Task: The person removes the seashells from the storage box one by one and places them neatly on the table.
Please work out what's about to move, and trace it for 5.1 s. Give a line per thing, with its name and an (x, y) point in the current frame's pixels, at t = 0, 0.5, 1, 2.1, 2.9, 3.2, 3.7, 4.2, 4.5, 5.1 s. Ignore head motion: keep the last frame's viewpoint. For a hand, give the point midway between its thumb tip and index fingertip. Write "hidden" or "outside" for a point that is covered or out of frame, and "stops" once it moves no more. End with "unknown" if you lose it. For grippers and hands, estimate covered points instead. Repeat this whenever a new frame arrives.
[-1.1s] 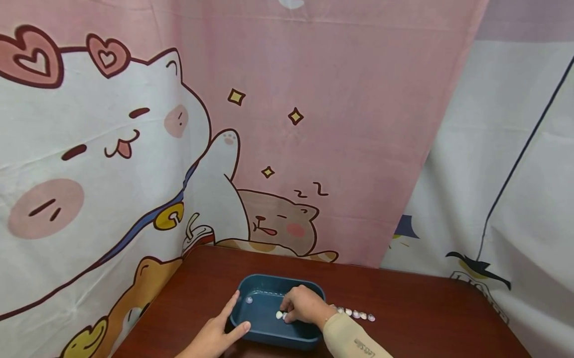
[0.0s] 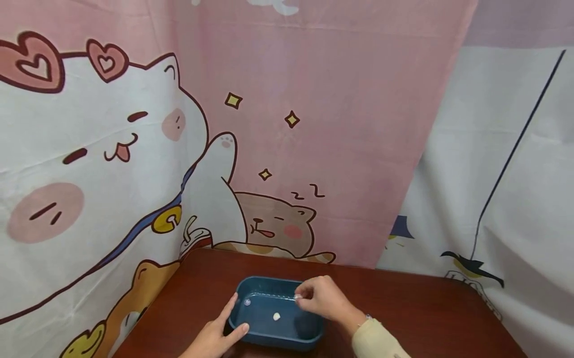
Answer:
small white-purple seashell: (298, 296) (377, 318) stops
small white seashell: (276, 316) (276, 316) (276, 316) hidden hidden hidden (280, 320) (312, 295) (382, 310) (383, 319)
right hand: (303, 301) (383, 321) (382, 322) (279, 318) (282, 324) (284, 324) (285, 324) (317, 297) (385, 310) (387, 320)

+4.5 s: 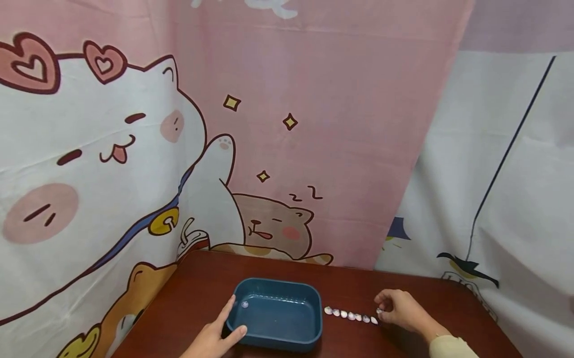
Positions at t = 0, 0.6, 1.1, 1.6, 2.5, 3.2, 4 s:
small lavender seashell: (244, 304) (244, 304) (244, 304) (244, 304) hidden (373, 296) (391, 323)
right hand: (382, 311) (385, 321) (373, 293) (266, 305) (275, 319) (374, 298) (396, 323)

